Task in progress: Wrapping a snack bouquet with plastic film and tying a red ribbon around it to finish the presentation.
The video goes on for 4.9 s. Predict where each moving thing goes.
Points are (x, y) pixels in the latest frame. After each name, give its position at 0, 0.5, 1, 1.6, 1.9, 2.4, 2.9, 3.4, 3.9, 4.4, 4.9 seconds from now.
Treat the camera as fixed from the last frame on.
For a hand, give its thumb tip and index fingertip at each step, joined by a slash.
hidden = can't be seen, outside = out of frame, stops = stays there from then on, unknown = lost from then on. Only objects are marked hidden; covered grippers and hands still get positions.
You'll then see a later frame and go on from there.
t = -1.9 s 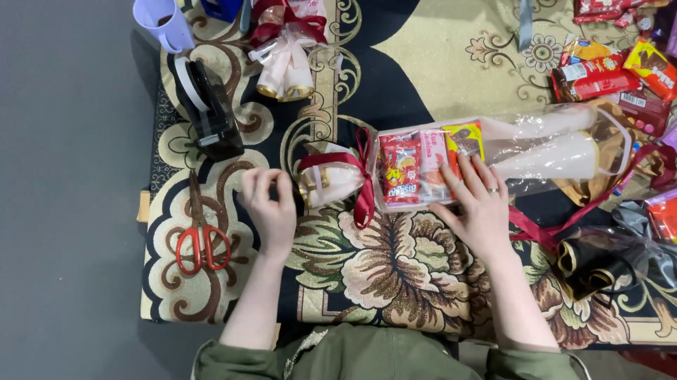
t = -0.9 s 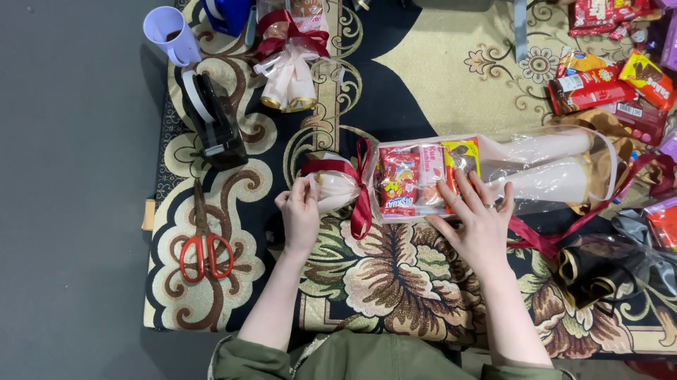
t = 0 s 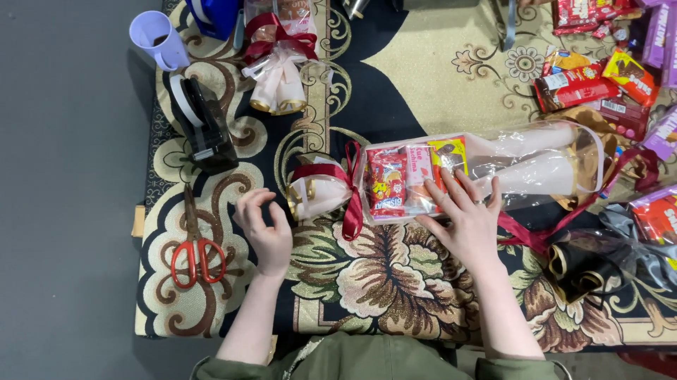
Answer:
snack bouquet wrapped in clear film: (444, 172) (416, 207) (418, 209) (415, 163) (418, 158) (409, 159) (410, 162) (412, 161) (413, 154) stops
long red satin ribbon: (552, 232) (552, 232) (552, 232) (552, 232) (544, 233) (453, 208) (453, 208) (454, 208) (472, 295) (329, 275) (408, 245)
left hand: (278, 201)/(281, 198) (376, 265)/(379, 260) (389, 231)/(378, 215) (387, 158)/(377, 135) (382, 165)/(385, 159) (375, 207)/(367, 198) (382, 221)/(383, 204) (373, 208)/(378, 198) (406, 312)/(404, 312) (284, 269)/(281, 268) (299, 168)/(301, 169)
right hand: (414, 214)/(423, 181) (432, 182)/(444, 144) (454, 221)/(459, 198) (495, 218)/(502, 224) (508, 246)/(524, 248) (439, 221)/(430, 210) (422, 223)/(415, 211) (440, 232)/(423, 220) (553, 317)/(544, 328) (432, 288)/(437, 281) (427, 253)/(425, 255)

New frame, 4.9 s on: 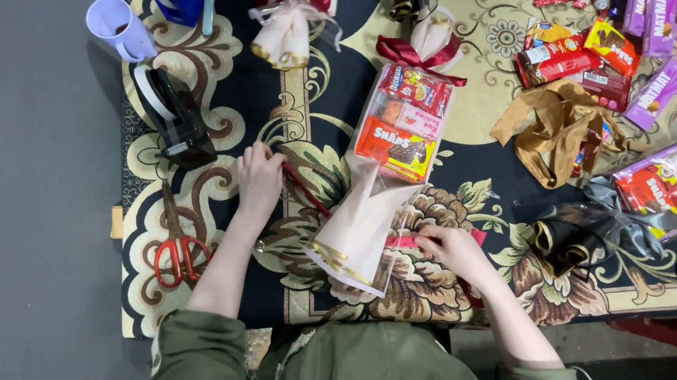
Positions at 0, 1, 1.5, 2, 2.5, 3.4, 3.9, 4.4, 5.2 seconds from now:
snack bouquet wrapped in clear film: (395, 145) (395, 145) (395, 145) (397, 135) (404, 163) (403, 173) stops
long red satin ribbon: (394, 242) (440, 199) (432, 162) (426, 159) (427, 168) (445, 173) (422, 197) (430, 187) (393, 205)
left hand: (280, 162)/(283, 163) (353, 113)/(373, 106) (428, 144)/(428, 149) (420, 140)/(439, 135) (433, 152)/(446, 146) (451, 158)/(466, 156) (425, 173)/(445, 182) (417, 164)/(441, 174) (347, 195)/(356, 196)
right hand: (416, 243)/(415, 244) (498, 195)/(490, 188) (438, 130)/(434, 115) (321, 227)/(329, 196) (352, 268)/(356, 259) (469, 180)/(477, 164) (456, 196)/(446, 185) (448, 181)/(444, 176) (465, 208)/(469, 205)

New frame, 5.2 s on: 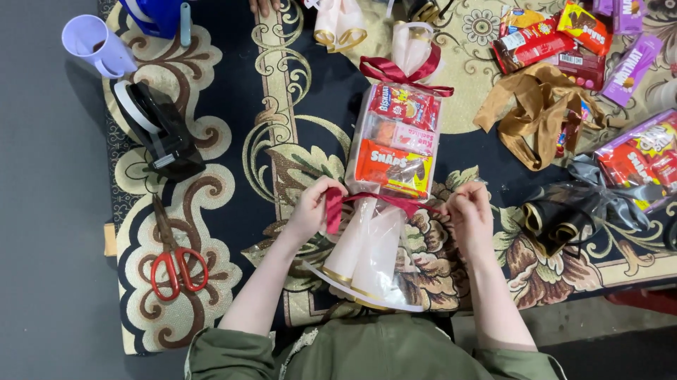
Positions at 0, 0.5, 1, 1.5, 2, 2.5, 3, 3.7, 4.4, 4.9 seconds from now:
left hand: (338, 192)/(347, 193) (358, 215)/(358, 201) (356, 222)/(359, 205) (359, 220)/(361, 204) (334, 204)/(336, 206) (295, 200)/(300, 205) (306, 212)/(304, 205) (314, 194)/(325, 186) (363, 202)/(361, 201) (354, 200)/(350, 206)
right hand: (455, 197)/(458, 194) (419, 217)/(421, 212) (418, 225)/(414, 214) (427, 224)/(415, 210) (450, 218)/(444, 215) (469, 222)/(464, 217) (465, 220)/(458, 216) (446, 215)/(440, 211) (407, 214)/(407, 213) (417, 214)/(413, 215)

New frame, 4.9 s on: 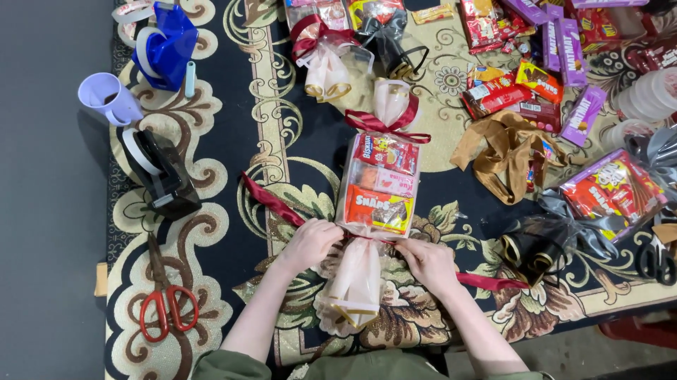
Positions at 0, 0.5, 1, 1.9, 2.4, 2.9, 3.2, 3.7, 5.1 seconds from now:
long red satin ribbon: (368, 239) (365, 239) (368, 238) (376, 234) (380, 229) (376, 229) (381, 224) (386, 232) (386, 233)
left hand: (340, 233)/(337, 239) (339, 235)/(337, 239) (332, 239)/(334, 240) (362, 236)/(372, 230) (371, 229)/(382, 223) (373, 225)/(378, 222) (387, 238)/(388, 221) (380, 231)/(385, 223) (380, 235)/(388, 234)
right hand: (401, 244)/(397, 245) (404, 247)/(400, 248) (408, 251)/(407, 248) (403, 236)/(399, 231) (394, 234)/(386, 228) (383, 238)/(375, 232) (389, 237)/(377, 227) (397, 229)/(393, 219) (386, 234)/(386, 229)

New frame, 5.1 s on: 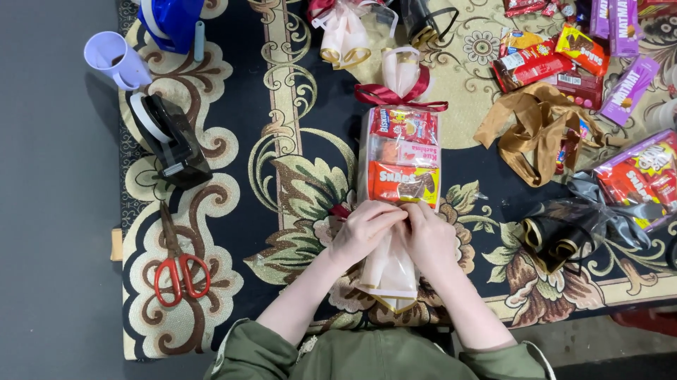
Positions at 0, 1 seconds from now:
left hand: (396, 216)/(405, 215) (379, 223)/(385, 219)
right hand: (402, 215)/(402, 209) (442, 222)/(444, 220)

